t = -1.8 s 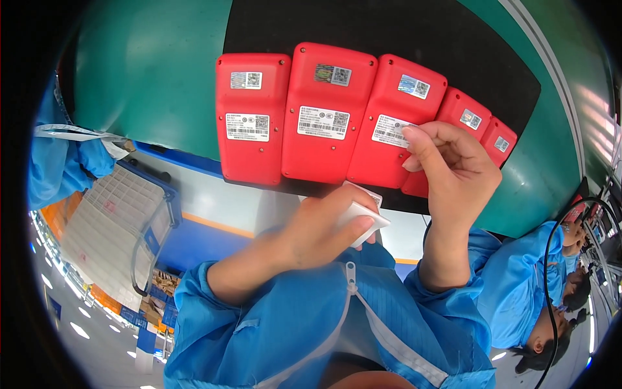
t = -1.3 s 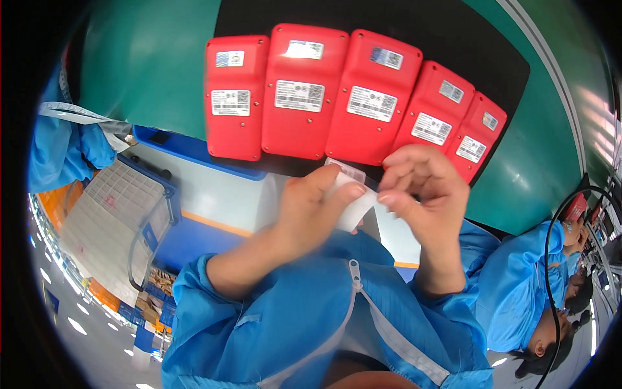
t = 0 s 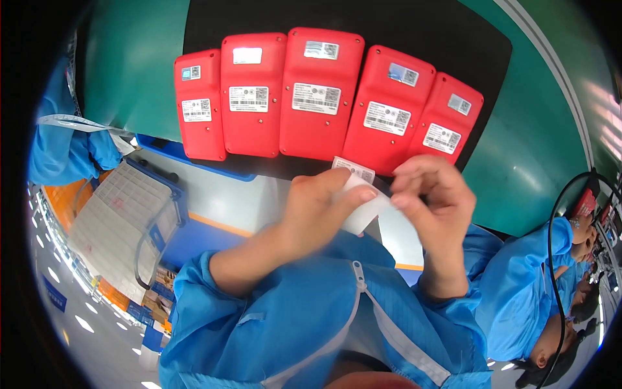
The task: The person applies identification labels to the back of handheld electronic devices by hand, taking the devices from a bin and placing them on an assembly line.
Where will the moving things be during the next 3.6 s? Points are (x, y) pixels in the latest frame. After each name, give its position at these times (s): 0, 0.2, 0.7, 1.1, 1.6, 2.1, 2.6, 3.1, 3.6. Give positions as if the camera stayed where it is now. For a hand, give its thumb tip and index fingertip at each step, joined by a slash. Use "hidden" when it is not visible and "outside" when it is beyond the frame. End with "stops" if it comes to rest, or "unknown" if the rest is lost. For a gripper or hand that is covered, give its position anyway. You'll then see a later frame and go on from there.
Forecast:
strip of barcode labels: (362, 199) (378, 205) (388, 205) (395, 205) (385, 214) (114, 267) (97, 234) (114, 291) (129, 183)
black tray of five red devices: (326, 89) (326, 89) (326, 89) (326, 89) (326, 89) (374, 52) (535, 122) (554, 148) (554, 148)
left hand: (370, 198)/(368, 193) (383, 207)/(385, 199) (392, 215)/(393, 210) (396, 209)/(395, 207) (392, 213)/(392, 211) (103, 266)/(104, 255) (86, 232)/(88, 220) (98, 291)/(99, 275) (121, 179)/(129, 168)
right hand: (392, 184)/(409, 169) (416, 191)/(426, 188) (449, 146)/(454, 143) (454, 146)/(458, 142) (463, 136)/(487, 156) (224, 64)/(227, 28) (468, 81)/(477, 52) outside (408, 84)/(427, 56)

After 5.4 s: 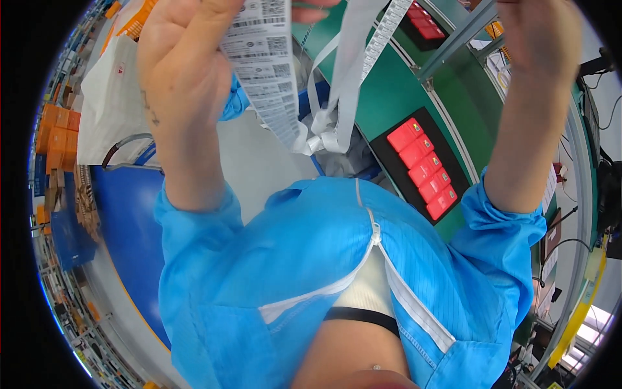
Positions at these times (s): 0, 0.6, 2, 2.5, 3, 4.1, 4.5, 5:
strip of barcode labels: (262, 53) (423, 66) (405, 206) (407, 202) (406, 204) (406, 195) (403, 197) (402, 192)
left hand: outside (417, 51)/(435, 47) (407, 213)/(406, 214) (408, 208)/(410, 206) (409, 205)/(406, 208) (410, 200)/(410, 201) (405, 197)/(403, 199) (404, 194)/(403, 196)

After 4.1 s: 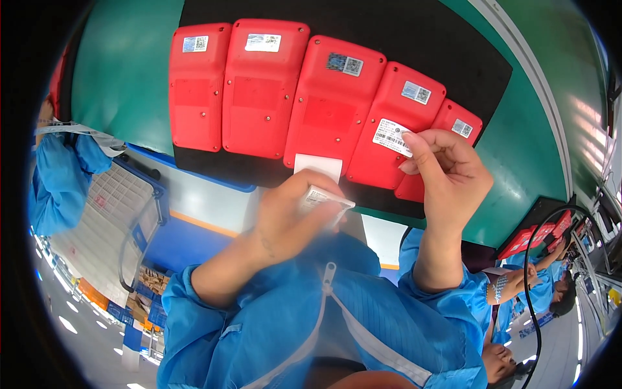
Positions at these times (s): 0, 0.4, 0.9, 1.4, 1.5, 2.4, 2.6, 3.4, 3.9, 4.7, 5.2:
strip of barcode labels: (321, 193) (316, 198) (304, 200) (291, 192) (293, 197) (263, 183) (255, 184) (236, 186) (232, 177) (245, 228) (231, 217)
white barcode label: hidden hidden (353, 118) (347, 117) (351, 114) hidden hidden hidden hidden (339, 119) (339, 119)
white barcode label: hidden hidden hidden hidden hidden (294, 100) (294, 101) (269, 94) stops
white barcode label: hidden hidden hidden hidden hidden hidden hidden (213, 116) (212, 97) (207, 92) (207, 92)
left hand: (333, 205)/(338, 196) (319, 201)/(321, 199) (307, 208)/(312, 202) (299, 199)/(305, 188) (299, 200)/(305, 193) (273, 191)/(281, 181) (259, 187)/(267, 175) (239, 190)/(252, 185) (230, 193)/(244, 190) (240, 256)/(252, 254) (199, 226)/(189, 191)
right hand: (409, 137)/(416, 137) (351, 191)/(369, 172) (377, 124)/(385, 118) (366, 113)/(377, 111) (372, 112)/(387, 113) (320, 93)/(328, 89) (320, 95)/(330, 91) (264, 120)/(269, 109) (260, 89)/(272, 86) (237, 233)/(233, 213) (236, 223)/(240, 218)

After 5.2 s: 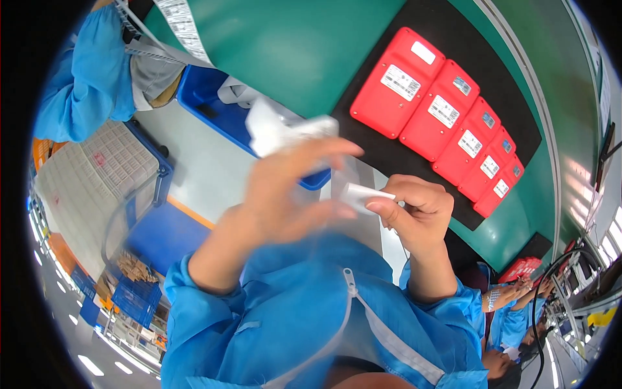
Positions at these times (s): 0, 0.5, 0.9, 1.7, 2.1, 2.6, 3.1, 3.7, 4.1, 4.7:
strip of barcode labels: (363, 196) (344, 170) (348, 178) (356, 176) (379, 181) (388, 186) (400, 162) (390, 162) (391, 162) (401, 183)
left hand: (336, 197)/(339, 158) (354, 156)/(352, 153) (357, 174)/(361, 169) (362, 160)/(364, 167) (390, 173)/(392, 171) (396, 184)/(397, 174) (400, 161)/(405, 154) (393, 155)/(393, 149) (394, 153)/(397, 149) (412, 173)/(410, 176)
right hand: (371, 203)/(373, 199) (373, 170)/(380, 155) (419, 99)/(422, 99) (413, 104)/(429, 113) (409, 168)/(419, 159) (445, 123)/(449, 121) (446, 124)/(449, 123) (444, 122)/(448, 122) (445, 121)/(447, 120) (426, 183)/(439, 163)

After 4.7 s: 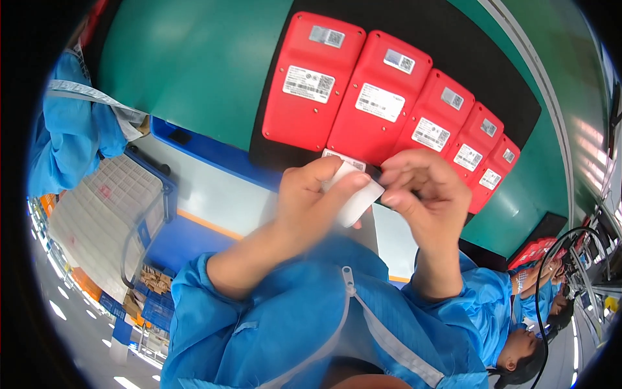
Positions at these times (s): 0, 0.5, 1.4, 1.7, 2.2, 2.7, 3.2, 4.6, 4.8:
strip of barcode labels: (354, 193) (383, 204) (396, 209) (408, 220) (413, 218) (420, 216) (434, 221) (134, 286) (146, 285)
black tray of five red devices: (394, 102) (394, 102) (394, 102) (394, 102) (394, 102) (394, 102) (394, 102) (471, 252) (476, 188)
white barcode label: (490, 179) (490, 179) (490, 179) (490, 179) (490, 179) (490, 179) (490, 179) (490, 179) (500, 171)
white barcode label: (467, 158) (467, 158) (467, 158) (467, 158) (467, 158) (467, 158) (467, 158) (467, 158) (481, 144)
white barcode label: (431, 134) (431, 134) (431, 134) (431, 134) (431, 134) (431, 134) (431, 134) (431, 134) (446, 116)
white barcode label: (380, 102) (380, 102) (380, 102) (380, 102) (380, 102) (380, 102) (380, 102) hidden (400, 69)
white barcode label: (308, 85) (308, 85) (308, 85) (308, 85) (308, 85) (308, 85) (308, 85) hidden (354, 59)
left hand: (363, 181)/(367, 181) (395, 212)/(395, 203) (401, 200)/(399, 196) (422, 222)/(418, 217) (419, 214)/(421, 204) (431, 213)/(426, 210) (438, 225)/(438, 219) (126, 284)/(132, 278) (138, 283)/(141, 272)
right hand: (377, 193)/(392, 166) (439, 139)/(443, 133) (414, 217)/(424, 199) (466, 174)/(472, 169) (467, 158)/(469, 156) (448, 210)/(461, 197) (491, 183)/(495, 179) (315, 72)/(332, 30) (277, 50)/(289, 9)

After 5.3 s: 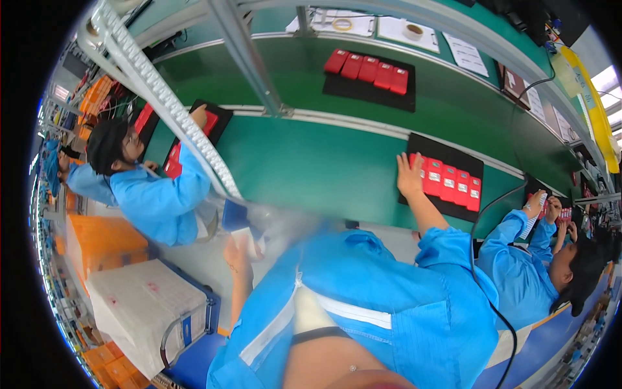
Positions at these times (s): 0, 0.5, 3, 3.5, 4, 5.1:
strip of barcode labels: (245, 243) (237, 267) hidden hidden (165, 319) (174, 243)
black tray of five red devices: (443, 181) (404, 234) stops
black tray of five red devices: (369, 78) (371, 79) (342, 181) stops
left hand: (243, 236)/(245, 234) (230, 259)/(232, 258) unknown
right hand: (403, 173)/(401, 156) (407, 103)/(414, 104) unknown

